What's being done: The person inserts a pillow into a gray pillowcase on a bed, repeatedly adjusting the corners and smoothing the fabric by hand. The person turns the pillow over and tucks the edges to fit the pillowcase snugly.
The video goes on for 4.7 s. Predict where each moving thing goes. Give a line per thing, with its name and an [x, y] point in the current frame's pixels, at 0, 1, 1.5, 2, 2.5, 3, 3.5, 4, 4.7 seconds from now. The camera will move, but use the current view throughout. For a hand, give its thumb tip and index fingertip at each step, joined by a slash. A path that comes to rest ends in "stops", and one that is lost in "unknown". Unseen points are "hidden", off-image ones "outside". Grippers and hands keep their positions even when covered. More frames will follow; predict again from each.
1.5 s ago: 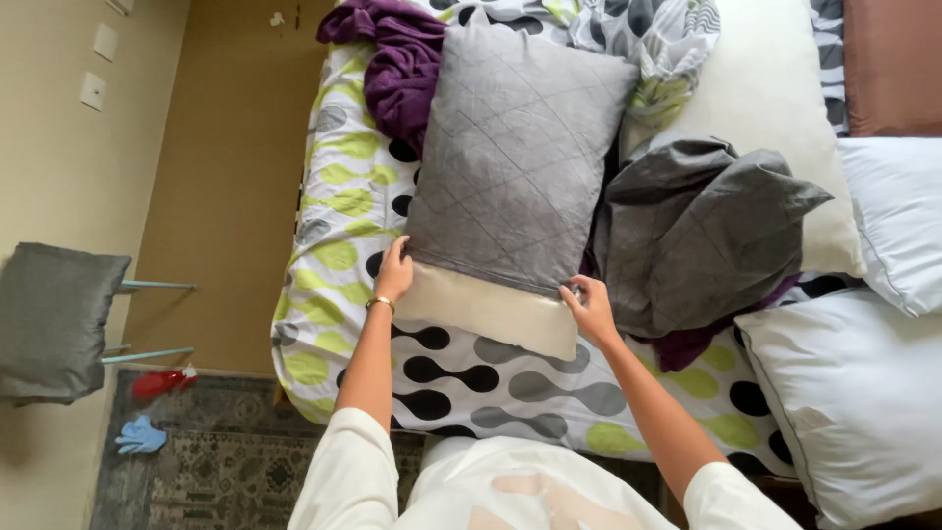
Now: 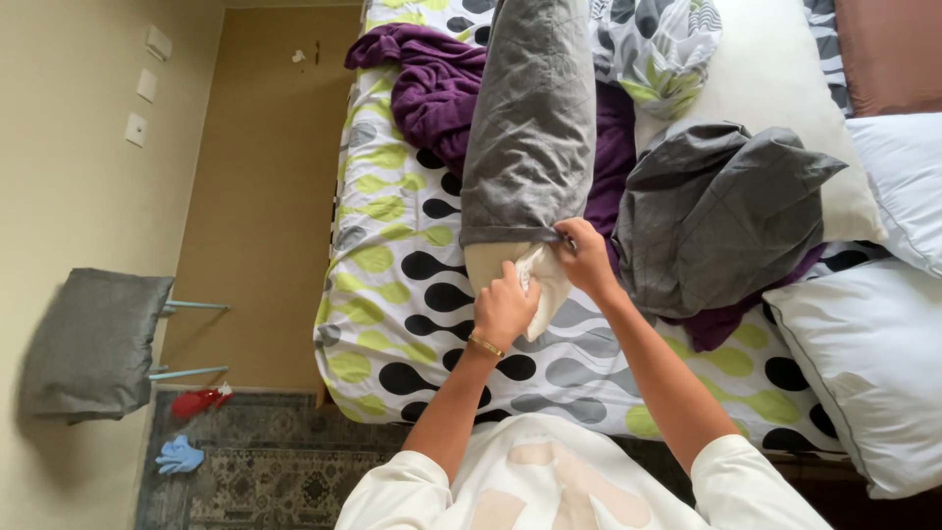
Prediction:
gray quilted pillowcase: [533, 121] [523, 163] [532, 198] [539, 210] [547, 236] [562, 233] [528, 214] [509, 152] [526, 129]
cream pillow: [523, 274] [530, 348] [533, 398] [538, 411] [547, 425] [547, 420] [523, 409] [485, 334] [496, 270]
left hand: [535, 282]/[512, 277] [497, 300]/[498, 294] [512, 357]/[493, 356] [518, 389]/[487, 405] [519, 428]/[491, 434] [515, 428]/[490, 432] [486, 393]/[468, 397] [479, 257]/[474, 270] [436, 289]/[435, 293]
right hand: [554, 243]/[551, 228] [548, 299]/[548, 297] [548, 359]/[563, 362] [546, 370]/[550, 363] [549, 391]/[556, 407] [545, 384]/[556, 403] [544, 396]/[539, 370] [507, 285]/[502, 278] [511, 248]/[513, 247]

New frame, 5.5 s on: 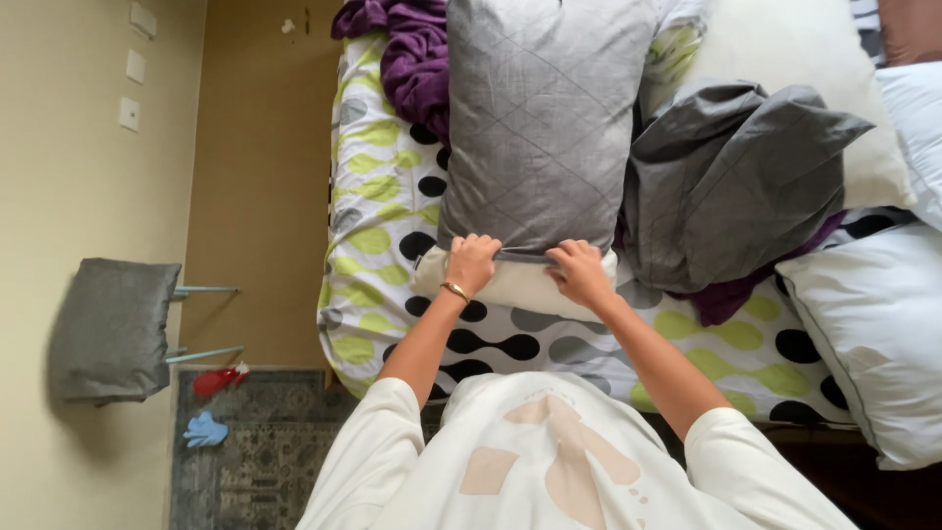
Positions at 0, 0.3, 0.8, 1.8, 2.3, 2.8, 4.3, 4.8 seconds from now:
gray quilted pillowcase: [539, 121] [541, 124] [538, 127] [551, 151] [545, 158] [534, 166] [489, 86] [453, 101]
cream pillow: [518, 287] [535, 288] [540, 300] [533, 311] [524, 321] [525, 319] [536, 236] [515, 269]
left hand: [486, 256]/[497, 251] [501, 261]/[508, 254] [511, 278]/[511, 281] [512, 280]/[516, 282] [499, 302]/[506, 298] [503, 287]/[509, 292] [491, 233]/[469, 207] [476, 227]/[476, 219]
right hand: [548, 276]/[547, 257] [583, 257]/[581, 251] [568, 249]/[569, 246] [571, 304]/[572, 304] [561, 317]/[561, 319] [564, 312]/[568, 315] [504, 253]/[510, 248] [527, 219]/[531, 188]

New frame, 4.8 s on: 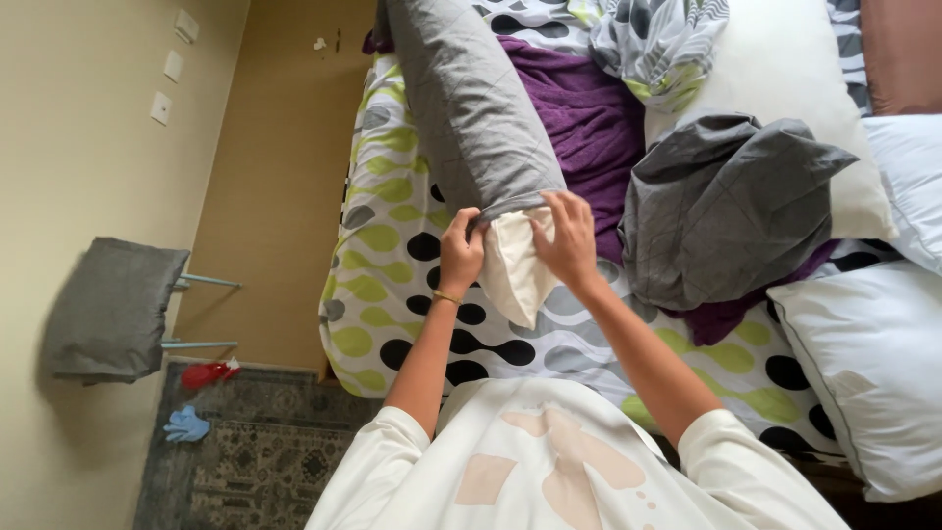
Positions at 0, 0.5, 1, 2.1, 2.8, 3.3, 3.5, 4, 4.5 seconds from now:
gray quilted pillowcase: [474, 103] [489, 116] [480, 145] [498, 200] [491, 210] [534, 233] [507, 228] [507, 159] [516, 127]
cream pillow: [517, 265] [520, 301] [520, 347] [495, 395] [498, 397] [524, 425] [519, 409] [562, 304] [549, 265]
left hand: [484, 222]/[485, 214] [494, 236]/[495, 229] [492, 270]/[498, 267] [486, 339]/[489, 337] [492, 347]/[494, 350] [516, 405]/[514, 415] [489, 343]/[488, 339] [458, 245]/[464, 245] [455, 267]/[454, 251]
right hand: [532, 219]/[539, 189] [551, 262]/[556, 265] [555, 290]/[550, 281] [538, 364]/[538, 376] [540, 370]/[552, 388] [575, 386]/[585, 403] [563, 387]/[579, 388] [442, 293]/[468, 306] [463, 252]/[477, 254]

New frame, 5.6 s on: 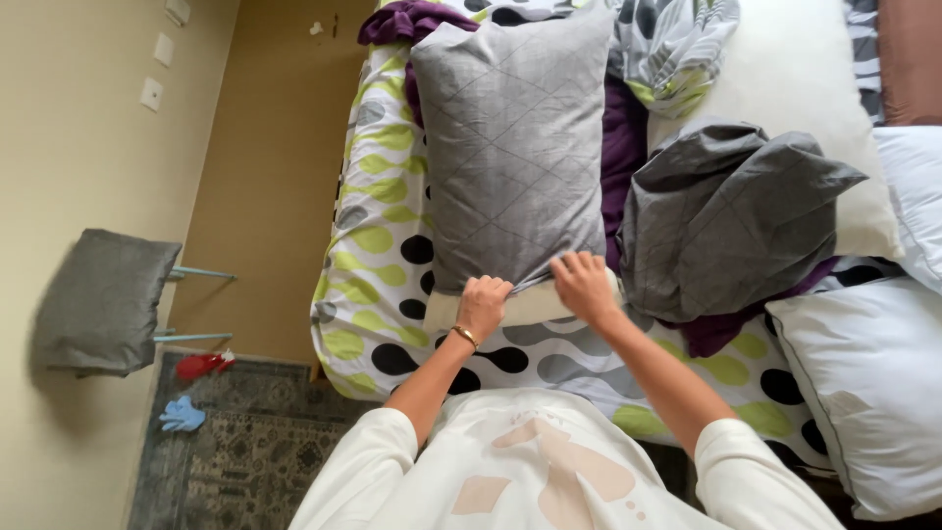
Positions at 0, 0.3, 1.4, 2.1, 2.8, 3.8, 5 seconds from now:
gray quilted pillowcase: [515, 155] [511, 155] [528, 174] [557, 183] [522, 175] [515, 169] [432, 153]
cream pillow: [530, 305] [536, 308] [532, 329] [528, 341] [533, 320] [512, 312] [509, 294]
left hand: [503, 292]/[511, 293] [524, 302]/[522, 301] [522, 322]/[515, 331] [525, 339]/[514, 346] [515, 311]/[509, 312] [562, 300]/[554, 263] [480, 272]/[474, 268]
right hand: [554, 273]/[552, 260] [555, 279]/[547, 275] [552, 302]/[558, 306] [554, 332]/[560, 341] [574, 306]/[579, 296] [598, 275]/[597, 281] [486, 338]/[498, 344]

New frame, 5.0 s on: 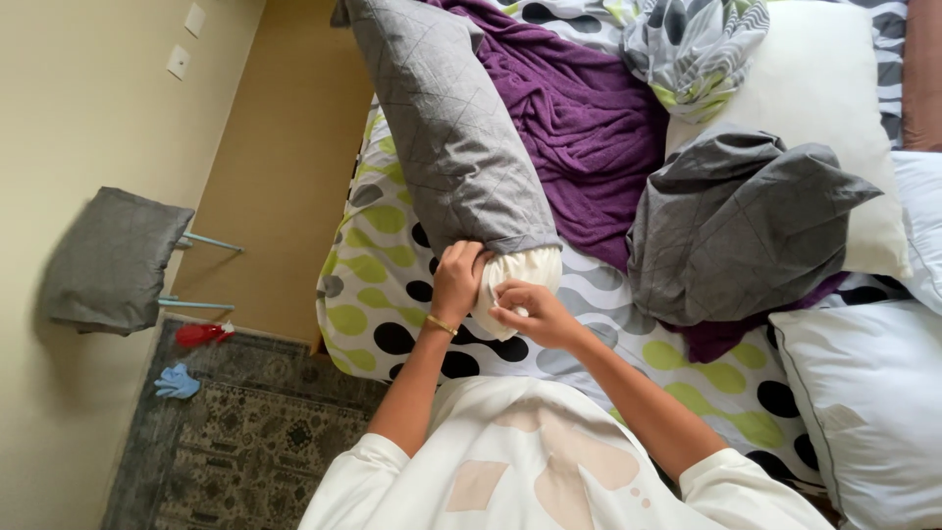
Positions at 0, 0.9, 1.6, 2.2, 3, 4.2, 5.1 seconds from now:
gray quilted pillowcase: [456, 130] [478, 149] [501, 169] [510, 179] [509, 161] [602, 169] [589, 205]
cream pillow: [518, 275] [522, 356] [531, 378] [544, 393] [525, 361] [540, 358] [521, 377]
left hand: [491, 253]/[485, 249] [522, 289]/[530, 294] [532, 336]/[538, 333] [537, 382]/[538, 389] [494, 303]/[513, 277] [539, 304]/[538, 305] [516, 337]/[499, 346]
right hand: [492, 314]/[502, 321] [548, 306]/[541, 311] [562, 345]/[563, 360] [550, 358]/[568, 376] [563, 329]/[557, 336] [588, 306]/[588, 277] [570, 376]/[584, 385]

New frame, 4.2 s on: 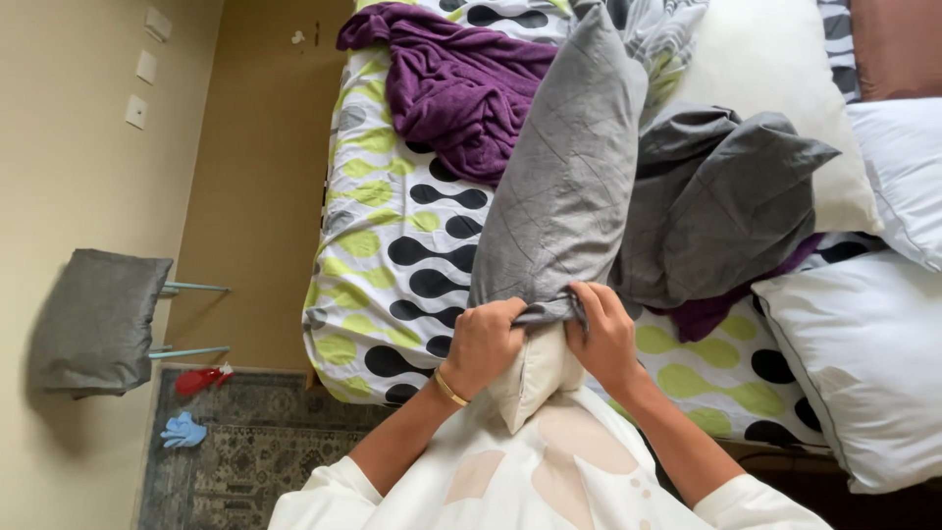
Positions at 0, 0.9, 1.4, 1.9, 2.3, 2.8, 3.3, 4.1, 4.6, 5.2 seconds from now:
gray quilted pillowcase: [567, 174] [560, 211] [508, 124] [503, 98] [477, 100] [483, 110] [443, 125] [456, 133] [470, 136] [471, 146]
cream pillow: [534, 371] [519, 393] [501, 300] [486, 247] [503, 235] [497, 268] [495, 256] [514, 265] [507, 262] [523, 277]
left hand: [525, 318]/[524, 319] [507, 355]/[491, 366] [478, 235]/[482, 228] [431, 207]/[436, 205] [450, 228]/[444, 227] [441, 256]/[447, 259] [430, 252]/[437, 253] [449, 290]/[427, 271] [432, 261]/[431, 257] [446, 284]/[434, 289]
right hand: [575, 311]/[569, 283] [568, 383]/[582, 390] [526, 213]/[519, 239] [478, 212]/[481, 206] [551, 184]/[538, 171] [540, 248]/[534, 245] [545, 224]/[543, 214] [550, 221]/[552, 211] [569, 223]/[568, 225] [574, 244]/[575, 240]

